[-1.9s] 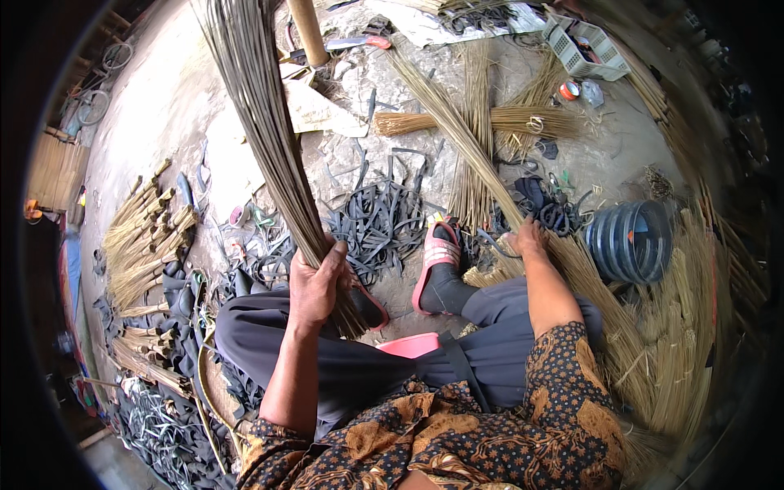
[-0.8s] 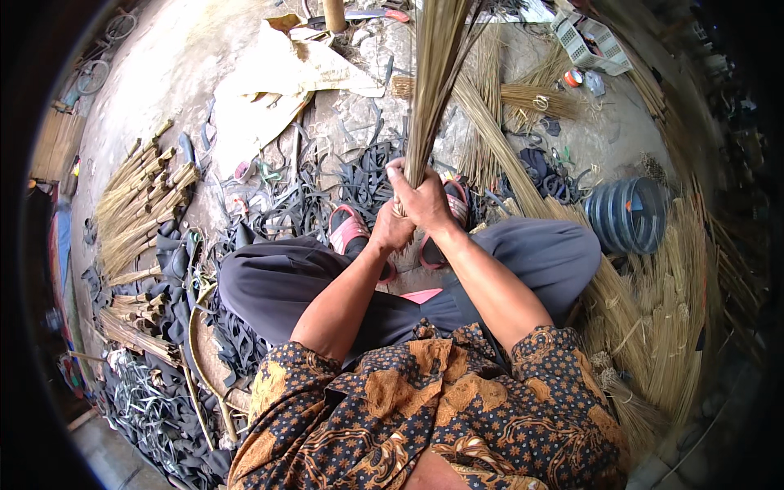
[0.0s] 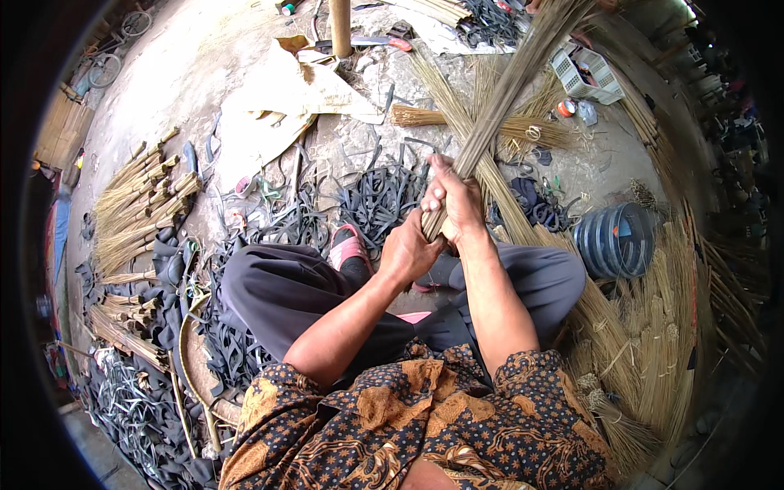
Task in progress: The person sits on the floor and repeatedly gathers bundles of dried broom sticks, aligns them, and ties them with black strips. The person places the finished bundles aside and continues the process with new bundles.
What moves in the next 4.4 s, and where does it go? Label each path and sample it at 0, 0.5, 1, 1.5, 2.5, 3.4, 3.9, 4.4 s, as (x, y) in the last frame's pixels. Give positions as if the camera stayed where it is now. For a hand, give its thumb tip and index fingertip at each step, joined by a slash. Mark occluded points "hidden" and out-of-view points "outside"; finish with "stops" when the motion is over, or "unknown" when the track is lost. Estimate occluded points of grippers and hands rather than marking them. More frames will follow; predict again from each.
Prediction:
bundle of dried broom sticks: (496, 110) (505, 98) (394, 73) (354, 81) (448, 101) (510, 163) (487, 128) (469, 112)
black rubber strip: hidden hidden hidden (410, 208) (385, 146) (421, 226) (384, 158) (395, 176)
left hand: (436, 232)/(423, 229) (408, 220)/(401, 205) (351, 149)/(333, 147) (337, 139)/(322, 136) (373, 163)/(357, 139) (419, 258)/(411, 252) (399, 199)/(387, 194) (389, 185)/(380, 168)
right hand: (440, 162)/(430, 163) (426, 147)/(419, 156) (411, 214)/(414, 218) (405, 204)/(410, 209) (396, 157)/(390, 166) (420, 204)/(419, 201) (404, 169)/(408, 176) (405, 188)/(404, 181)

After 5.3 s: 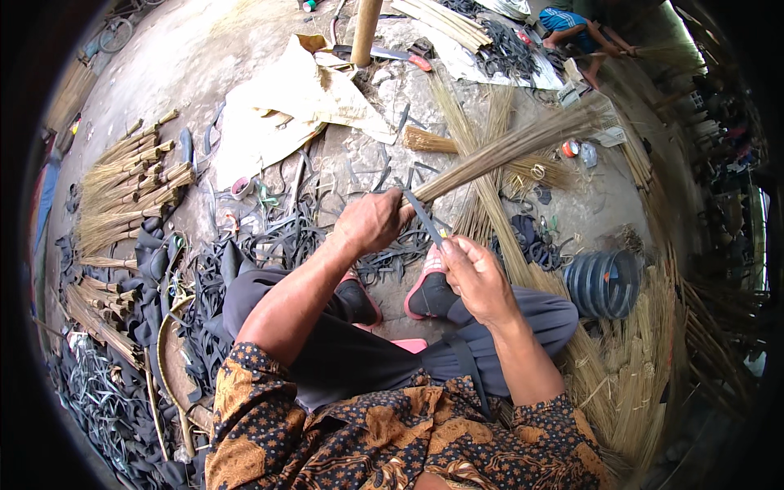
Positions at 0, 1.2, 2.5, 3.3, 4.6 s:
bundle of dried broom sticks: (496, 153) (533, 167) (475, 111) (321, 71) (338, 84)
black rubber strip: (423, 217) (433, 221) (433, 181) (400, 233) hidden
left hand: (413, 207)/(392, 208) (432, 235)/(418, 218) (437, 189)/(435, 190) (387, 119)/(392, 150) (373, 130)/(365, 130)
right hand: (447, 245)/(447, 270) (445, 222)/(451, 215) (454, 186)/(462, 180) (394, 257)/(407, 264) (500, 252)/(501, 238)

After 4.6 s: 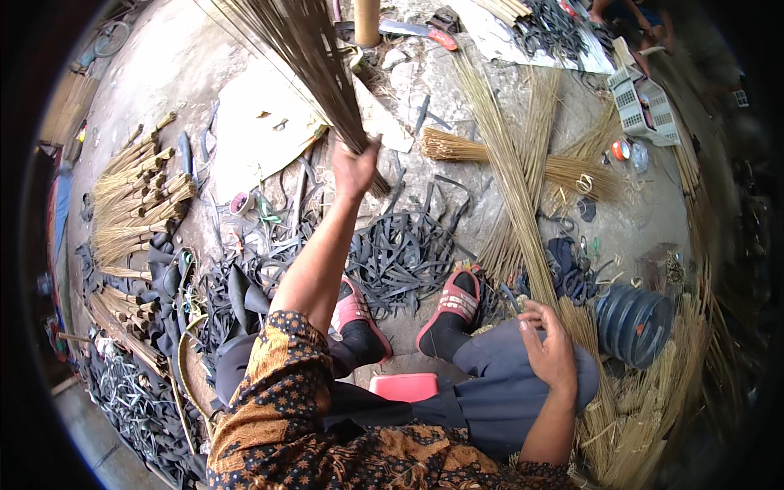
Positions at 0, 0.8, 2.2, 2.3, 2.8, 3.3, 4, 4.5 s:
bundle of dried broom sticks: (328, 86) (165, 120) hidden hidden hidden hidden hidden hidden
bundle of dried broom sticks: (510, 184) (510, 184) (499, 165) (502, 160) (411, 55) (395, 193) (396, 181) (345, 146)
left hand: (378, 143)/(369, 142) (235, 132)/(237, 134) (242, 221)/(248, 216) (251, 224)/(256, 219) (559, 352)/(524, 205) (434, 333)/(425, 347) (428, 316)/(410, 324) (408, 295)/(400, 309)
right hand: (522, 326)/(528, 304) (505, 333)/(511, 312) (519, 258)/(528, 255) (525, 257)/(534, 255) (534, 288)/(545, 265) (387, 319)/(385, 303) (453, 257)/(443, 210) (507, 223)/(529, 227)

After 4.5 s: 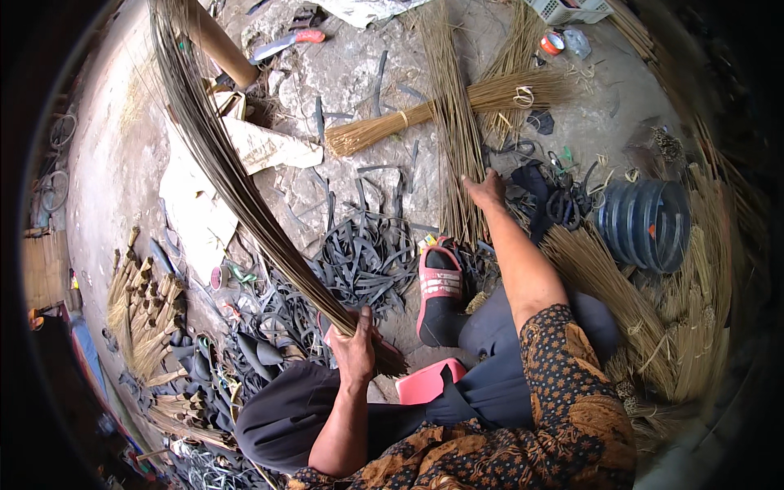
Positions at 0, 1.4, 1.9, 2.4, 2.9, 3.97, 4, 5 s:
bundle of dried broom sticks: (245, 202) (272, 199) (263, 216) (289, 215) (367, 215) (432, 189) (432, 193) (474, 129)
thin handful of broom sticks: (466, 147) (474, 167) (341, 240) hidden hidden hidden hidden hidden
left hand: (365, 308)/(366, 322) (374, 310)/(373, 327) (359, 341)/(358, 342) (381, 380)/(372, 375) (405, 353)/(393, 327) (435, 359)/(428, 353) (438, 364)/(432, 356) (408, 355)/(384, 340)
right hand: (462, 176)/(489, 169) (465, 187)/(476, 186) (397, 336)/(396, 320) (331, 437)/(320, 321) (329, 401)/(321, 378) (373, 383)/(352, 339) (367, 381)/(349, 340) (381, 297)/(377, 294)

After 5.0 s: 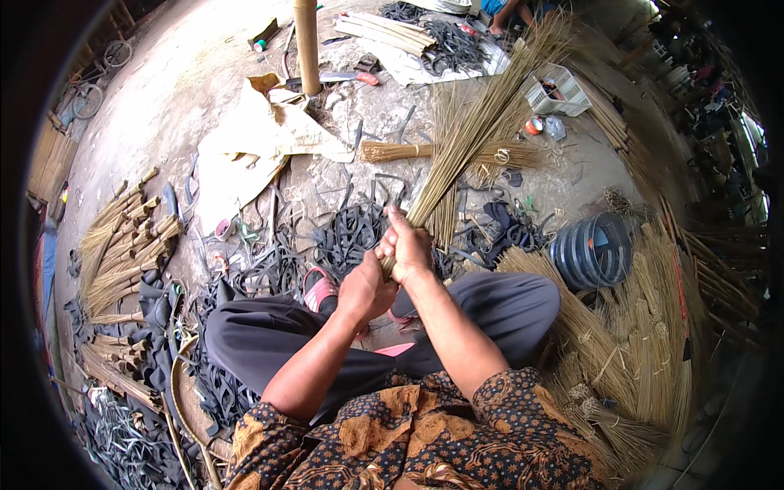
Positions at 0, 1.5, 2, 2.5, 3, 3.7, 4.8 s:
bundle of dried broom sticks: (463, 145) (347, 132) (376, 120) (419, 141) (417, 131) (436, 130) (432, 136)
black rubber strip: hidden (363, 228) (360, 190) (346, 193) (359, 219) (346, 217) (359, 216)
left hand: (391, 281)/(374, 268) (297, 198)/(282, 193) (316, 191)/(302, 190) (341, 210)/(318, 167) (352, 232)/(341, 219) (354, 232)/(343, 220) (359, 248)/(351, 231)
right hand: (392, 206)/(386, 213) (359, 224)/(361, 228) (374, 209)/(366, 210) (357, 205)/(354, 217) (385, 243)/(383, 246) (361, 220)/(373, 224) (378, 229)/(367, 228)

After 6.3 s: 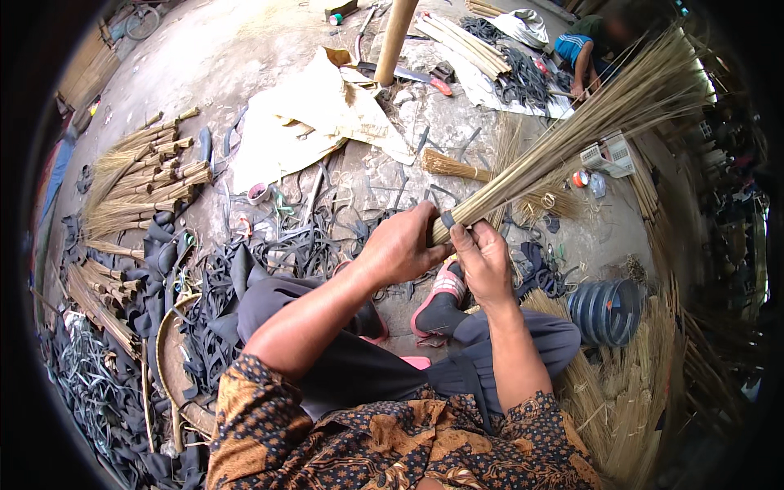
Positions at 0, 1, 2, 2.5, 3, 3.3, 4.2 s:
bundle of dried broom sticks: (533, 162) (547, 189) (499, 156) (492, 120) (473, 124) (483, 126) (354, 92)
black rubber strip: (448, 222) (445, 237) (455, 216) (445, 192) (431, 196) (435, 197) (404, 253)
left hand: (441, 245)/(433, 222) (445, 254)/(430, 238) (456, 229)/(443, 225) (450, 204)/(434, 184) (437, 201)/(432, 190) (439, 204)/(441, 199) (422, 156)/(413, 170)
right hand: (457, 229)/(447, 219) (470, 263)/(467, 252) (467, 229)/(470, 230) (457, 216)/(465, 211) (445, 214)/(456, 205) (457, 213)/(465, 199) (378, 293)/(388, 294)

